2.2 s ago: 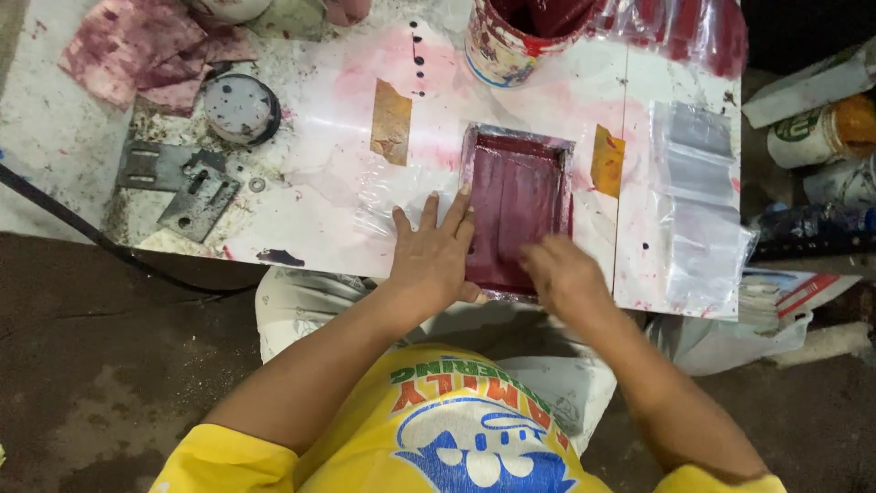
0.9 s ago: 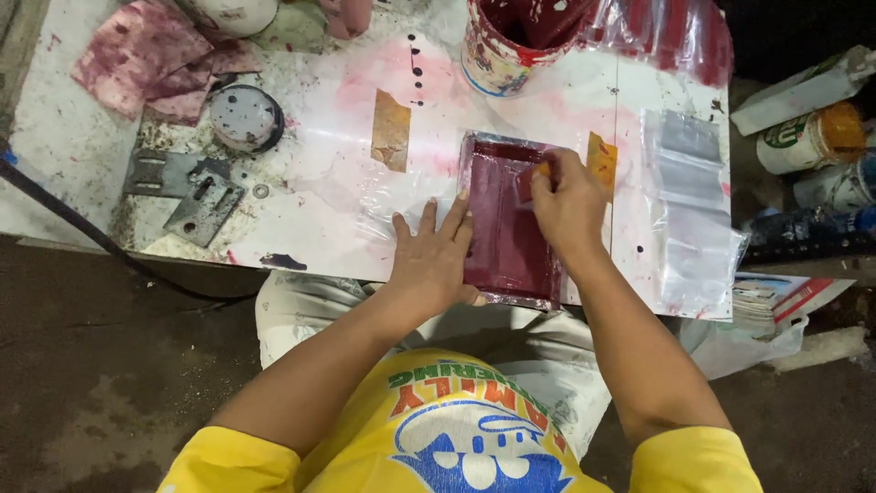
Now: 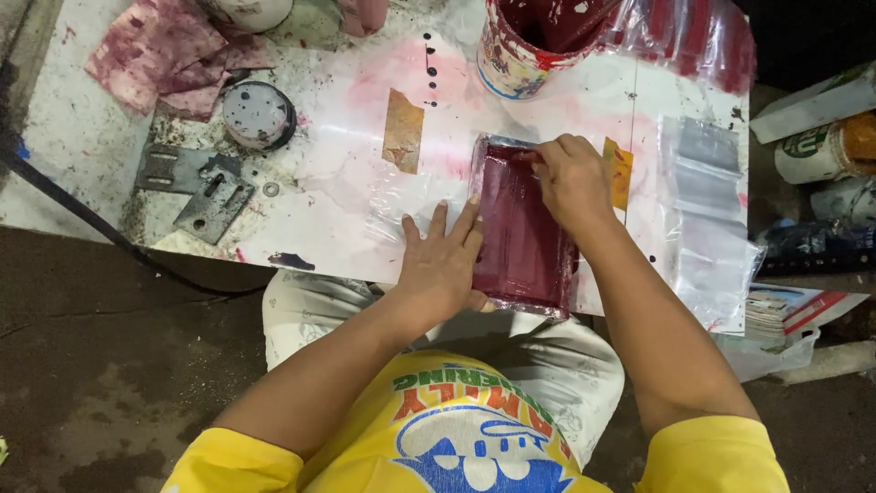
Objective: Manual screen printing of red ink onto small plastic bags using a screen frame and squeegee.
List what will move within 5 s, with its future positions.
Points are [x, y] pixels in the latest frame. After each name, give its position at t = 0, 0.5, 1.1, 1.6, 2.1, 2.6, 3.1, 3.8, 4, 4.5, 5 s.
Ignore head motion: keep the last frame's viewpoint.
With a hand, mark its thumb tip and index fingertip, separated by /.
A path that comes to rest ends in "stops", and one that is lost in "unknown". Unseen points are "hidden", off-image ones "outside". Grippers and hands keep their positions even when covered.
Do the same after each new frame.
small orange ink-stained squeegee: [535, 160] [528, 273] [541, 179] [544, 164] [528, 253] [557, 193] [544, 175] [529, 161] [530, 158] [518, 157] [507, 252]
right hand: [540, 160]/[537, 155] [519, 269]/[530, 277] [541, 181]/[549, 169] [549, 165]/[549, 154] [529, 252]/[534, 262] [567, 191]/[571, 177] [544, 178]/[549, 166] [534, 169]/[534, 159] [536, 159]/[536, 156] [523, 156]/[523, 155] [508, 246]/[518, 255]

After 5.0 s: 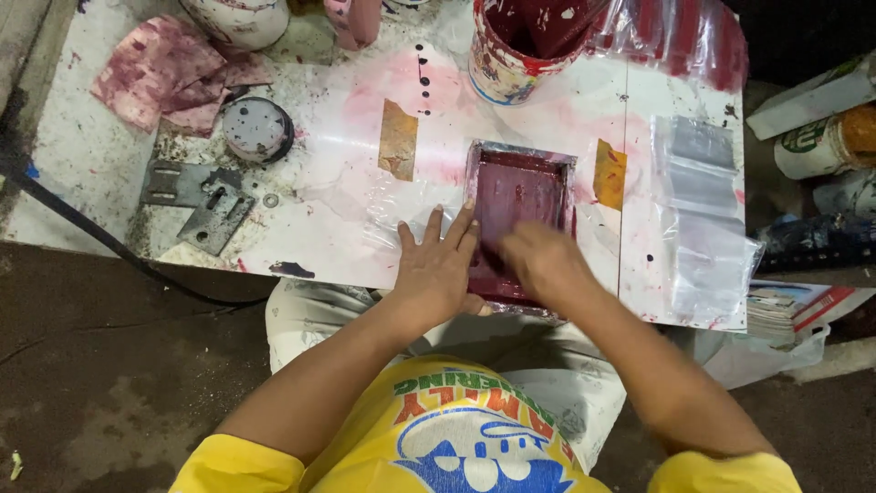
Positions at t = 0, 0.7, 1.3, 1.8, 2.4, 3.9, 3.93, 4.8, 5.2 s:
small orange ink-stained squeegee: [504, 255] [540, 173] [539, 167] [528, 212] [549, 198] [524, 167] [523, 167] [541, 180] [535, 184]
right hand: [504, 249]/[514, 257] [545, 171]/[556, 155] [545, 170]/[546, 152] [524, 210]/[535, 219] [553, 199]/[556, 180] [524, 168]/[525, 167] [524, 171]/[525, 171] [535, 184]/[549, 169] [533, 188]/[541, 177]

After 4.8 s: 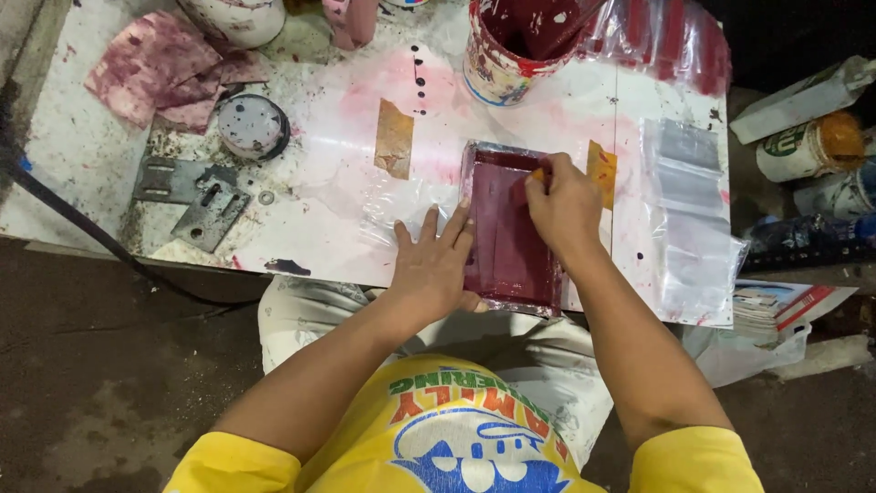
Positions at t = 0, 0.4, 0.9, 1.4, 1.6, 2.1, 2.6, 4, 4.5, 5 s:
small orange ink-stained squeegee: [537, 178] [530, 183] [537, 164] [526, 159] [525, 162] [520, 292] [534, 177] [508, 257] [545, 181] [530, 182]
right hand: [530, 182]/[544, 167] [528, 186]/[536, 176] [536, 167]/[544, 148] [535, 154]/[535, 147] [532, 160]/[533, 162] [519, 291]/[526, 300] [537, 177]/[544, 160] [510, 256]/[517, 264] [551, 179]/[561, 158] [527, 188]/[533, 172]

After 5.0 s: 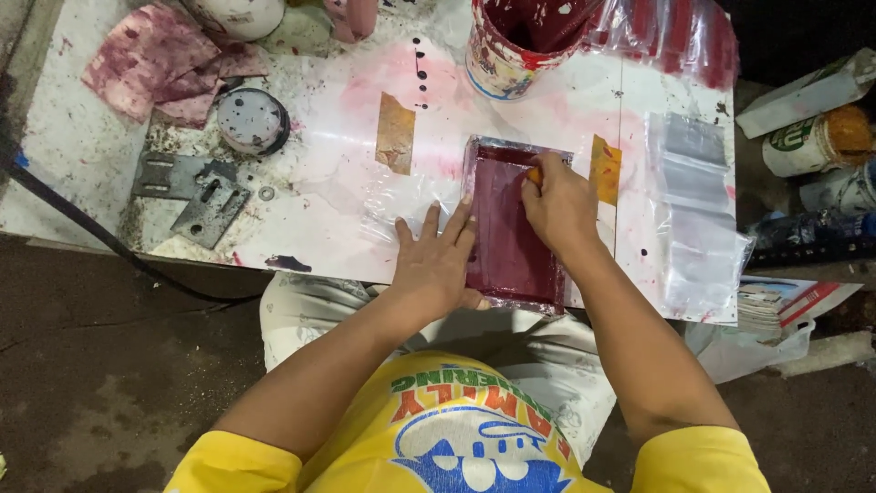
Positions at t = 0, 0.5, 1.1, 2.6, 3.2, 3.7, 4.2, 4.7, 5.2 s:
small orange ink-stained squeegee: [532, 177] [538, 161] [525, 210] [535, 171] [525, 159] [518, 280] [543, 177] [531, 179] [517, 159]
right hand: [530, 183]/[536, 167] [541, 169]/[544, 152] [525, 205]/[533, 216] [531, 173]/[542, 168] [528, 157]/[521, 154] [515, 284]/[514, 283] [551, 171]/[563, 151] [528, 180]/[533, 169] [519, 164]/[520, 158]

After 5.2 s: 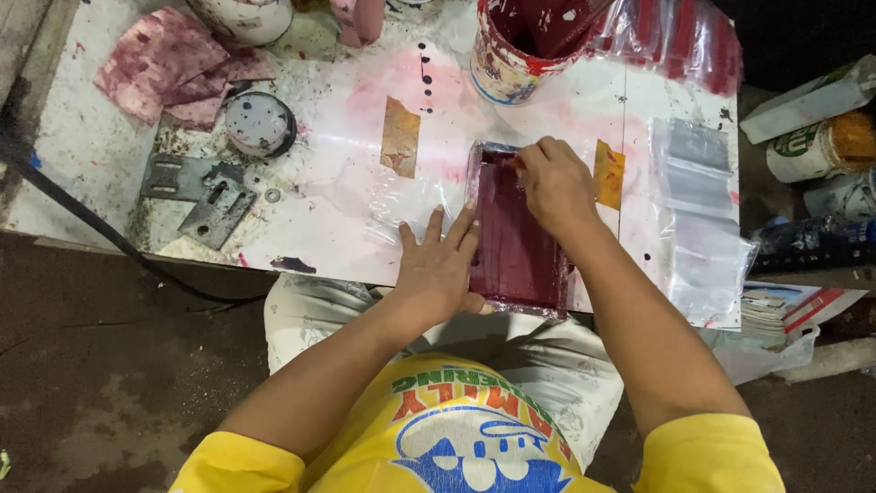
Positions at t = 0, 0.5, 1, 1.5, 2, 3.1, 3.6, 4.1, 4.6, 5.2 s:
small orange ink-stained squeegee: [520, 163] [505, 229] [523, 219] [538, 180] [516, 176] [506, 259] [535, 183] [526, 169] [534, 163] [522, 296]
right hand: [522, 168]/[523, 162] [508, 230]/[514, 239] [533, 220]/[537, 214] [541, 186]/[547, 170] [523, 176]/[524, 161] [509, 264]/[511, 252] [541, 186]/[547, 174] [534, 170]/[534, 161] [539, 159]/[538, 160] [525, 296]/[523, 299]

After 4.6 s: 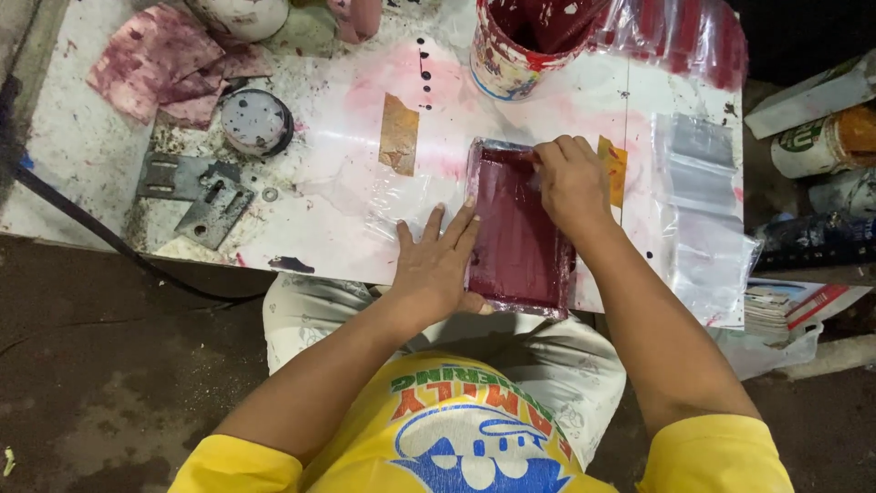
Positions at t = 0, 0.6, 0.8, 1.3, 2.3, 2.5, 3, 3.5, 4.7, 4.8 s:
small orange ink-stained squeegee: [535, 160] [522, 295] [528, 249] [536, 178] [522, 255] [521, 299] [548, 177] [539, 182] [508, 164] [511, 184]
right hand: [540, 156]/[539, 157] [526, 295]/[524, 298] [532, 249]/[539, 244] [536, 184]/[544, 174] [526, 252]/[536, 262] [520, 299]/[518, 302] [556, 176]/[566, 157] [534, 188]/[545, 174] [512, 165]/[515, 167] [509, 184]/[515, 186]

